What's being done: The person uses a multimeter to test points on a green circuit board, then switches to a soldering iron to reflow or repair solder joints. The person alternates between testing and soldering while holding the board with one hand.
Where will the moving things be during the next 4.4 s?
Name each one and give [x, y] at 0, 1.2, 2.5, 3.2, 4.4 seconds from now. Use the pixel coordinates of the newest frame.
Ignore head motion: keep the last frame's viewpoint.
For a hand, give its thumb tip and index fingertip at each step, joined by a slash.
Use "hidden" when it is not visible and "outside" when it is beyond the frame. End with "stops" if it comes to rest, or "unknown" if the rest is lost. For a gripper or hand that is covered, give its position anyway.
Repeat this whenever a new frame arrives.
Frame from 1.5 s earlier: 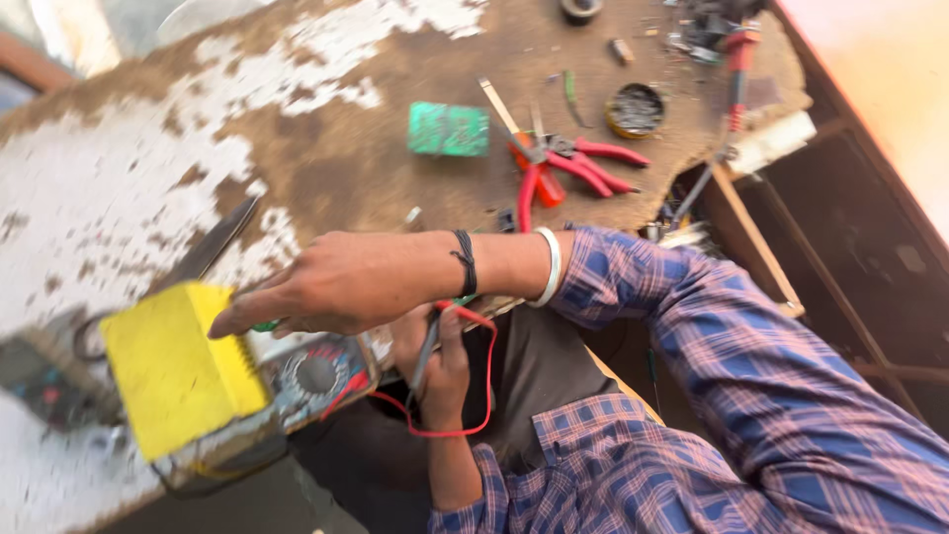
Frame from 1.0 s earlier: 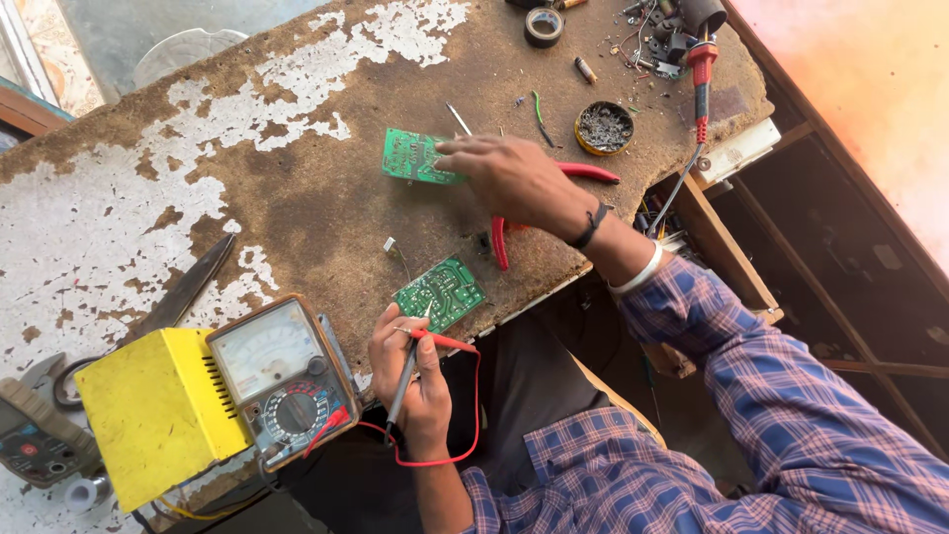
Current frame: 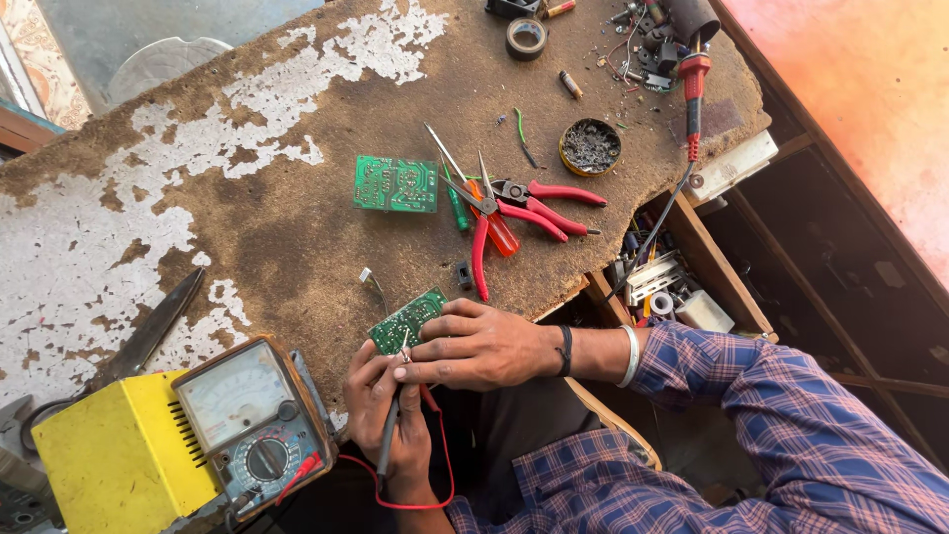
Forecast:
red multimeter probe: [426, 393] [491, 364] [505, 375] stops
left hand: [419, 377]/[402, 354] [412, 395]/[404, 373] [404, 387]/[399, 372] [406, 389]/[400, 373] [411, 391]/[407, 372]
right hand: [437, 380]/[399, 370] [444, 367]/[423, 339] [449, 366]/[425, 360] [445, 361]/[430, 360] [443, 360]/[424, 357]

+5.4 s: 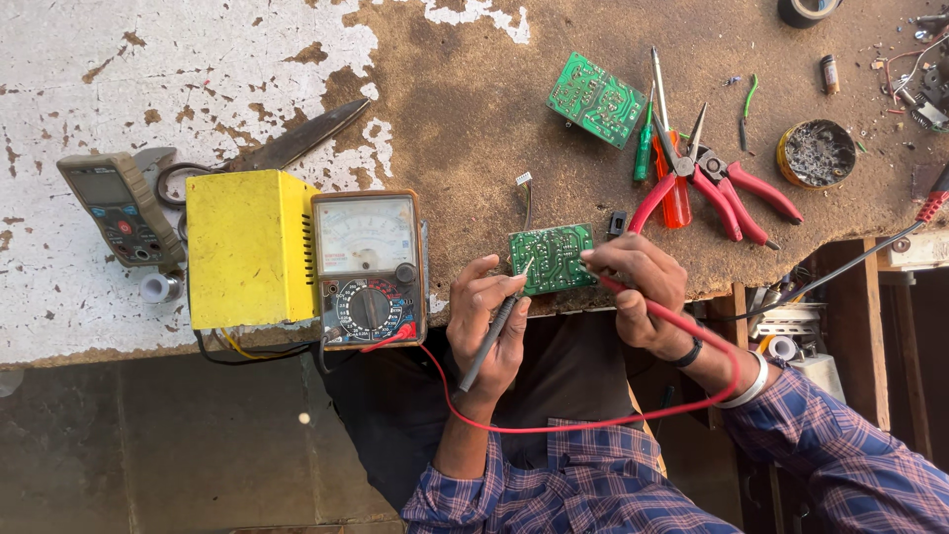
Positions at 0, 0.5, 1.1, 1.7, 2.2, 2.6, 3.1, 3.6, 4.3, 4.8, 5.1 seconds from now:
red multimeter probe: [657, 310] [645, 308] [641, 313] [629, 319] [625, 309] [617, 304] [613, 302] [608, 307] [610, 302] [595, 290] [599, 289]
right hand: [626, 298]/[594, 253] [587, 277]/[579, 250] [580, 290]/[570, 258] [569, 285]/[563, 263] [567, 282]/[581, 261] [568, 281]/[575, 259] [555, 290]/[558, 269] [551, 295]/[567, 277] [553, 298]/[561, 274] [561, 281]/[557, 258] [564, 278]/[555, 258]

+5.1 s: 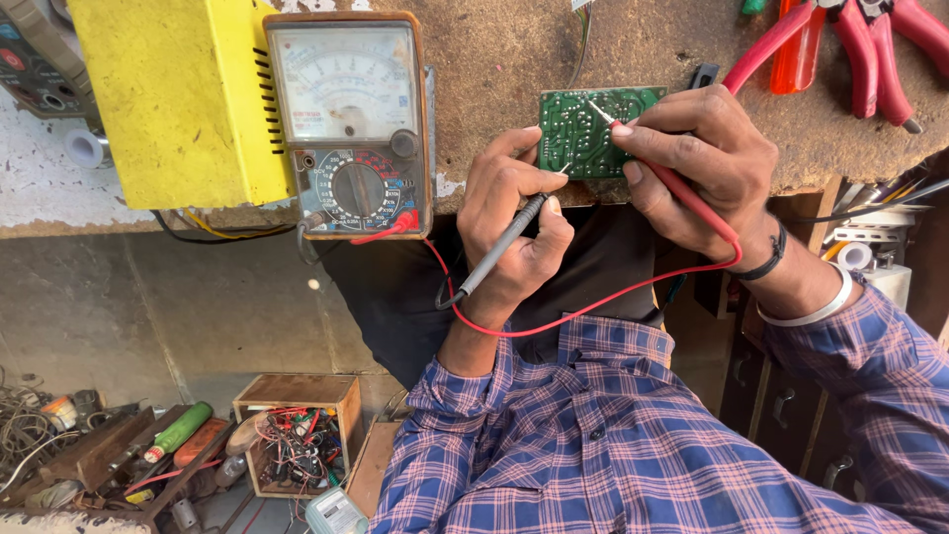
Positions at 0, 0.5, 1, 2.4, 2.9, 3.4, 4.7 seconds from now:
red multimeter probe: [675, 181] [670, 179] [684, 178] [682, 171] [694, 179] [696, 174] [703, 172]
right hand: [625, 162]/[619, 132] [624, 156]/[613, 128] [634, 156]/[633, 127] [625, 149]/[646, 128] [636, 147]/[658, 132] [642, 143]/[662, 128] [653, 135]/[672, 123]

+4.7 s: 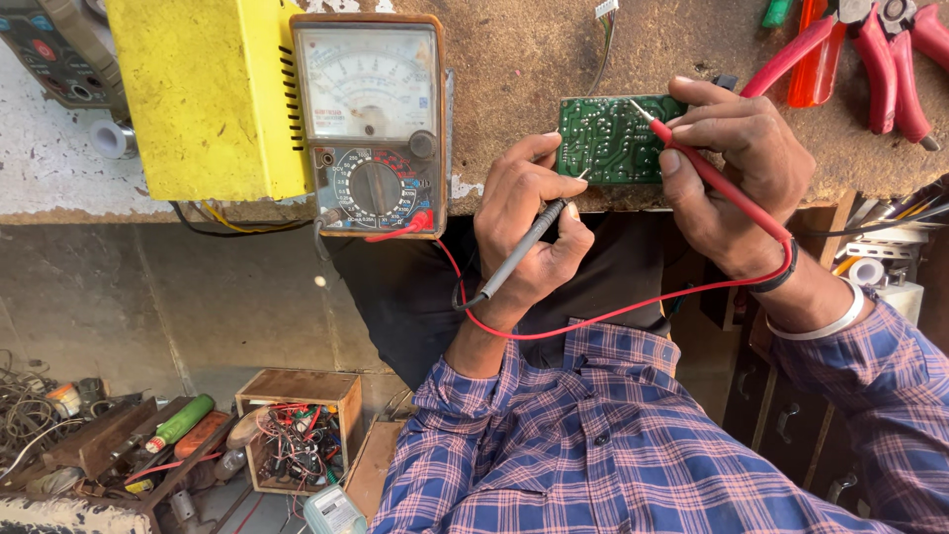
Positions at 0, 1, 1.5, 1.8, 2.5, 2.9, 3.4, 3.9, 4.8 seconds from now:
red multimeter probe: [718, 179] [718, 184] [706, 187] [700, 185] [706, 185] [706, 188] [703, 186] [703, 191] [669, 279]
dark grey multimeter probe: [525, 246] [525, 246] [523, 247] [524, 247] [522, 247] [524, 248] [523, 248] [524, 248] [501, 252]
left hand: [581, 203]/[573, 182] [581, 201]/[572, 180] [580, 203]/[572, 183] [580, 203]/[573, 183] [579, 201]/[571, 183] [579, 202]/[571, 182] [581, 202]/[573, 183] [581, 203]/[573, 182] [588, 253]/[585, 229]
right hand: [669, 141]/[689, 130] [663, 147]/[683, 139] [654, 152]/[676, 144] [644, 156]/[670, 145] [652, 152]/[674, 141] [649, 156]/[674, 145] [647, 154]/[673, 146] [645, 160]/[670, 150] [614, 255]/[623, 251]

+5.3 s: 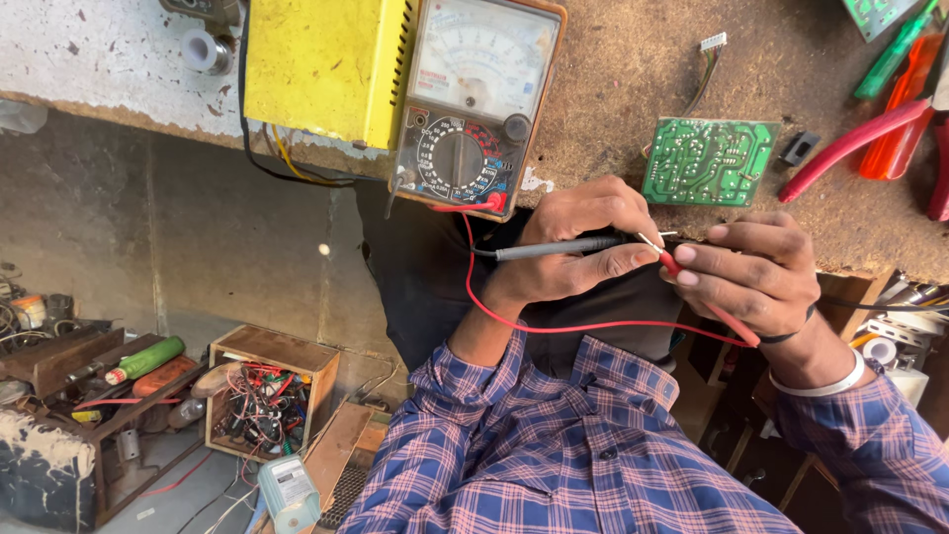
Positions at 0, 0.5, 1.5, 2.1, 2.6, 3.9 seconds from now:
red multimeter probe: [709, 300] [708, 293] [728, 233] [719, 225] [717, 225] [741, 240]
dark grey multimeter probe: [564, 246] [559, 235] [567, 241] [567, 217] [567, 205] [575, 217]
left hand: [654, 260]/[652, 244] [653, 251]/[649, 236] [639, 205]/[629, 188] [657, 205]/[645, 181] [645, 185]/[642, 171] [649, 189]/[641, 173]
right hand: [665, 270]/[680, 274] [653, 270]/[685, 259] [687, 196]/[714, 174] [660, 201]/[704, 167] [661, 204]/[699, 169] [698, 210]/[716, 203]

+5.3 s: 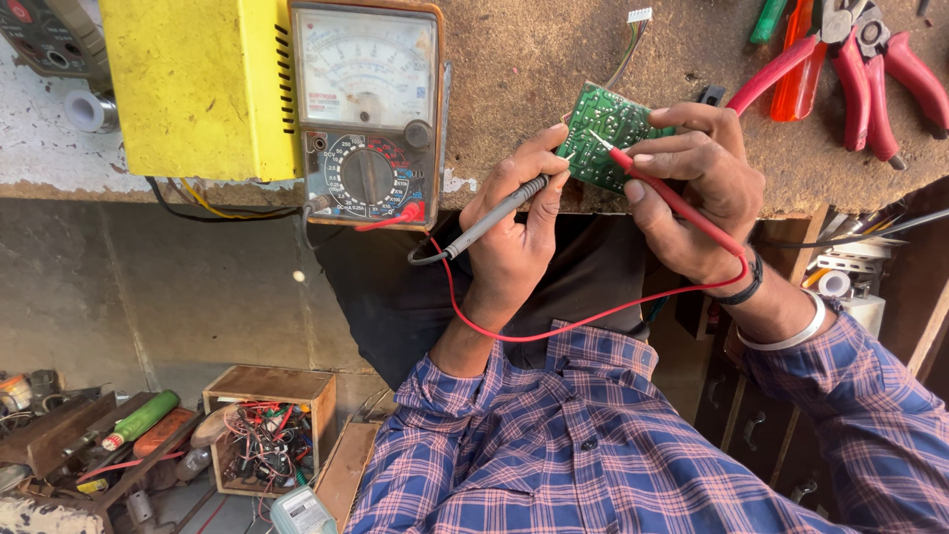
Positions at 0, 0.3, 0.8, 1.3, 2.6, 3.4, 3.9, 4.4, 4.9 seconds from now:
red multimeter probe: [673, 199] [669, 197] [667, 188] [672, 176] [686, 190] [682, 184] [682, 184] [686, 186] [676, 213]
right hand: [627, 178]/[643, 167] [621, 178]/[639, 167] [622, 171]/[640, 146] [640, 163]/[649, 133] [656, 173]/[666, 151] [654, 169]/[661, 148] [653, 167]/[661, 149] [654, 172]/[660, 150] [624, 186]/[632, 170]

